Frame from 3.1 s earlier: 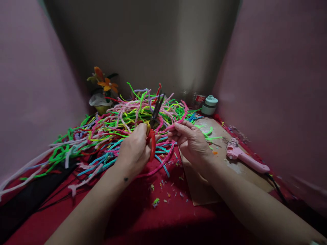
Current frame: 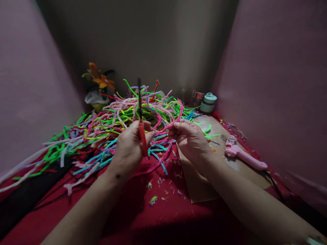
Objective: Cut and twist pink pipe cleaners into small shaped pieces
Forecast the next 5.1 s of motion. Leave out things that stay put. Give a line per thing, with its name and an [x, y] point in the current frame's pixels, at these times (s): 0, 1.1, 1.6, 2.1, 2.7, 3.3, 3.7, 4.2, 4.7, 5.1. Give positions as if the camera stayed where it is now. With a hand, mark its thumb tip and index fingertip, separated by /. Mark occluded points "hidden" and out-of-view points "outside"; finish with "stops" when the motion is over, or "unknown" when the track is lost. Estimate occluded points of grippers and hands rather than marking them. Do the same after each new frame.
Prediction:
scissors with red and yellow handles: [141, 122] [147, 123] [146, 124] [150, 128] [157, 133] [157, 135] stops
hot pink pipe cleaner: [171, 125] [166, 130] [165, 130] [164, 130] [176, 118] [177, 119] stops
left hand: [156, 132]/[151, 129] [162, 138]/[159, 144] [164, 138]/[160, 141] [162, 138]/[158, 141] [151, 145]/[150, 145] [146, 146]/[147, 143] [150, 145]/[148, 144] stops
right hand: [175, 125]/[176, 127] [167, 127]/[166, 132] [165, 129]/[164, 133] [166, 130]/[165, 133] [177, 119]/[177, 121] [178, 119]/[178, 121] [177, 119]/[178, 122] [178, 120]/[178, 122] [178, 120]/[178, 122] [176, 121]/[176, 124]

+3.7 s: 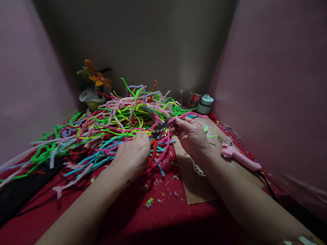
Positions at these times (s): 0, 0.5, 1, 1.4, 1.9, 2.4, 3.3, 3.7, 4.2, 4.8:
scissors with red and yellow handles: [155, 135] [156, 136] [154, 134] [156, 136] [156, 136] [156, 138] [155, 136] [144, 145] [146, 153] [144, 159]
hot pink pipe cleaner: [175, 120] [175, 120] [175, 119] [174, 121] [175, 122] [175, 122] [173, 121] [175, 121] [173, 124] [165, 128]
left hand: [148, 145]/[145, 145] [147, 146]/[145, 144] [145, 144]/[144, 142] [146, 145]/[144, 144] [142, 145]/[144, 144] [147, 147]/[146, 148] [145, 146]/[146, 147] [138, 153]/[135, 156] [140, 156]/[138, 155] [164, 143]/[158, 150]
right hand: [176, 120]/[176, 122] [176, 120]/[176, 122] [176, 120]/[176, 122] [174, 122]/[174, 124] [175, 123]/[175, 126] [174, 123]/[175, 126] [174, 122]/[173, 126] [176, 122]/[177, 124] [172, 125]/[174, 126] [165, 126]/[165, 133]

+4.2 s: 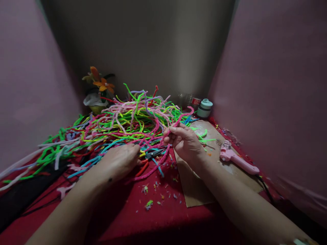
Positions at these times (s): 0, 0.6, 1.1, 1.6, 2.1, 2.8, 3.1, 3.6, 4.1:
scissors with red and yellow handles: [147, 156] [145, 161] [145, 161] [145, 161] [145, 161] [145, 161] [145, 156] [141, 148] [147, 138]
hot pink pipe cleaner: [173, 128] [164, 132] [165, 134] [162, 137] [158, 140] [162, 137] [165, 134] [169, 129] [170, 127]
left hand: [141, 159]/[139, 158] [164, 146]/[158, 153] [160, 146]/[156, 156] [156, 143]/[155, 151] [157, 145]/[156, 154] [149, 148]/[144, 153] [138, 159]/[139, 161] [136, 153]/[132, 153] [139, 148]/[137, 145]
right hand: [171, 129]/[173, 130] [165, 130]/[165, 136] [164, 131]/[167, 136] [162, 134]/[165, 135] [157, 141]/[158, 143] [162, 136]/[164, 139] [167, 134]/[169, 134] [170, 129]/[170, 131] [171, 126]/[171, 129]

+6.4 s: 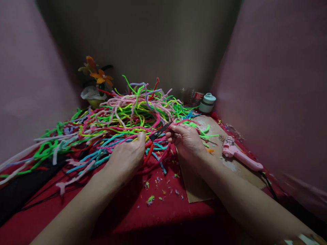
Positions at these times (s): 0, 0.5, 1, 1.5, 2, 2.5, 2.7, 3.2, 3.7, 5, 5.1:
scissors with red and yellow handles: [152, 138] [145, 147] [152, 152] [152, 152] [152, 152] [152, 152] [152, 152] [152, 152] [148, 153] [149, 138] [149, 138]
hot pink pipe cleaner: [172, 126] [175, 122] [162, 134] [169, 128] [164, 131] [163, 133] [162, 133] [161, 134] [167, 125] [171, 124] [171, 124]
left hand: [145, 146]/[142, 143] [138, 153]/[134, 152] [157, 144]/[157, 148] [160, 143]/[157, 151] [156, 140]/[151, 148] [161, 141]/[156, 153] [159, 139]/[160, 148] [157, 139]/[157, 145] [140, 156]/[140, 156] [142, 145]/[147, 136] [140, 145]/[146, 136]
right hand: [171, 127]/[173, 129] [176, 122]/[178, 122] [163, 133]/[165, 134] [169, 125]/[171, 129] [163, 130]/[165, 131] [163, 132]/[163, 136] [162, 131]/[163, 136] [161, 132]/[160, 137] [169, 124]/[169, 127] stops

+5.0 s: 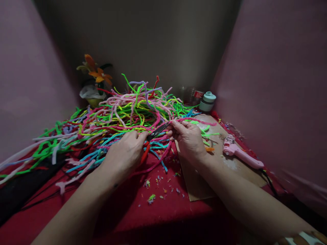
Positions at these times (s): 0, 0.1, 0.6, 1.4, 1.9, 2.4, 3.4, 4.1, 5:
scissors with red and yellow handles: [149, 137] [149, 137] [150, 138] [148, 135] [148, 150] stops
hot pink pipe cleaner: [172, 122] [172, 122] [171, 123] [172, 123] [173, 121] [161, 133] [172, 121] [178, 120] [179, 119]
left hand: [142, 144]/[147, 135] [140, 144]/[146, 135] [142, 145]/[148, 136] [146, 143]/[148, 142] [142, 155]/[147, 154] [158, 133]/[157, 136] [126, 123]/[129, 121] [112, 119]/[110, 118] [124, 123]/[126, 122]
right hand: [172, 120]/[171, 125] [172, 121]/[171, 126] [171, 121]/[171, 127] [172, 121]/[173, 126] [174, 122]/[175, 122] [161, 133]/[159, 137] [177, 118]/[177, 119] [180, 117]/[181, 117] [182, 116]/[181, 114]

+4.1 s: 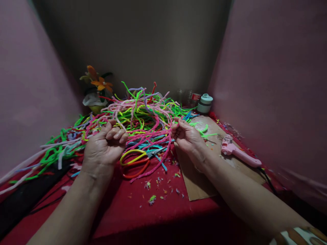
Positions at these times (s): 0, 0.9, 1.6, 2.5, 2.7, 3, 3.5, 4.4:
hot pink pipe cleaner: [176, 122] [177, 122] [173, 121] [153, 133] [152, 135] [146, 131] [145, 132] [145, 135]
left hand: [114, 124]/[111, 124] [125, 127]/[127, 127] [113, 122]/[114, 124] [161, 125]/[157, 121] [159, 124]/[154, 125] [144, 118]/[140, 120] [139, 117]/[135, 120] [137, 116]/[134, 119]
right hand: [177, 120]/[178, 120] [180, 119]/[179, 117] [179, 117]/[179, 112] [154, 144]/[154, 151] [154, 147]/[160, 155] [155, 140]/[153, 146] [153, 144]/[153, 142] [154, 147]/[152, 147]

